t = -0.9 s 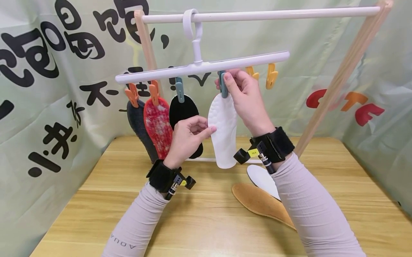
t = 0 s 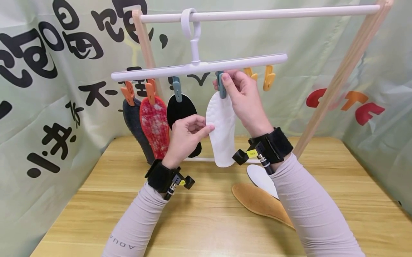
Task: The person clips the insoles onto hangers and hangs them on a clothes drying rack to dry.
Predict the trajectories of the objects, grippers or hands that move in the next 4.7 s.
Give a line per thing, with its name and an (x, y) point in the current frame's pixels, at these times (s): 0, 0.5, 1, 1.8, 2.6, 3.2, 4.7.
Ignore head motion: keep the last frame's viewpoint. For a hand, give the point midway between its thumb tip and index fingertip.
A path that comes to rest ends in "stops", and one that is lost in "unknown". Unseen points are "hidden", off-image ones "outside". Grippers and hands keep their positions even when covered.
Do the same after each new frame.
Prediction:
white textured insole: (221, 128) (222, 129) (221, 128) (220, 124) (229, 111) stops
left hand: (216, 126) (215, 125) (214, 125) (212, 125) (214, 126) (217, 130) (241, 157)
right hand: (223, 75) (223, 75) (222, 75) (224, 77) (234, 82) (244, 95) (256, 149)

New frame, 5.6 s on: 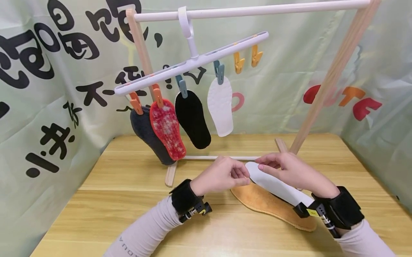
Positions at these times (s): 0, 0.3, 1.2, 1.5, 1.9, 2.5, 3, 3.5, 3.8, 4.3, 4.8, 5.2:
orange insole: (272, 205) (272, 205) (272, 205) (272, 205) (277, 200) (279, 201) (274, 205) (267, 208) (265, 206) (264, 202) (264, 202) (262, 199)
left hand: (253, 183) (257, 190) (259, 210) (259, 214) (256, 216) (256, 217) (254, 219) (252, 219) (251, 218) (250, 217) (250, 215) (248, 213)
right hand: (260, 166) (263, 172) (265, 187) (265, 191) (264, 194) (265, 194) (263, 196) (263, 196) (263, 195) (263, 192) (262, 191) (262, 188)

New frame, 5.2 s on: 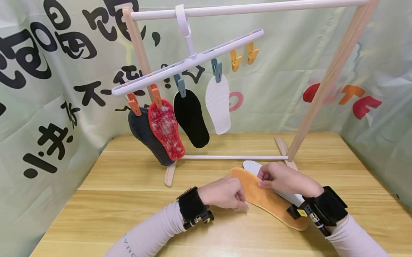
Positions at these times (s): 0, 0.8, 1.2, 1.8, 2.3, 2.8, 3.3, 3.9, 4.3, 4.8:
orange insole: (268, 199) (266, 197) (265, 195) (263, 191) (261, 186) (258, 182) (255, 177) (251, 169) (248, 165) (246, 161)
left hand: (249, 211) (245, 206) (245, 203) (243, 196) (244, 188) (244, 180) (246, 173) (244, 167) (244, 162) (242, 156)
right hand: (262, 186) (262, 184) (263, 182) (264, 179) (265, 174) (266, 171) (264, 168) (262, 164) (261, 161) (260, 158)

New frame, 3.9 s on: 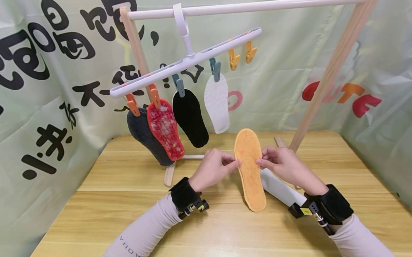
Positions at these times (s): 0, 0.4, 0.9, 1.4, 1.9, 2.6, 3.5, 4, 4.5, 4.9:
orange insole: (250, 169) (248, 165) (246, 161) (245, 154) (244, 147) (242, 138) (239, 131) (237, 127) (236, 125) (235, 124)
left hand: (244, 167) (243, 162) (242, 156) (241, 151) (240, 144) (237, 136) (235, 129) (233, 126) (232, 123) (231, 123)
right hand: (261, 163) (260, 161) (260, 158) (259, 153) (258, 145) (256, 119) (249, 79) (242, 65) (236, 60) (237, 60)

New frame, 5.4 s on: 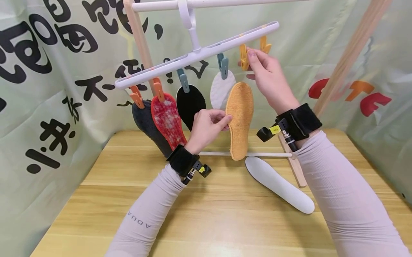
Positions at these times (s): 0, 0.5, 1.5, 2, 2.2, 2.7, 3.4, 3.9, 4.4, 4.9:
orange insole: hidden (240, 120) (243, 117) (243, 115) (243, 114) (243, 113) (243, 112) (243, 112) (242, 111) (244, 107)

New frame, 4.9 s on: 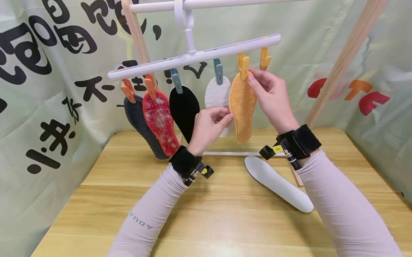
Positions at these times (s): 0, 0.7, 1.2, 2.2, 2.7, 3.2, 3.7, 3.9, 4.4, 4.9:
left hand: (237, 115) (237, 118) (237, 120) (240, 137) (244, 155) (248, 166) (254, 176) (254, 180) (256, 189) (255, 193)
right hand: (251, 73) (257, 79) (260, 82) (264, 106) (261, 134) (261, 151) (265, 161) (267, 166) (269, 179) (270, 182)

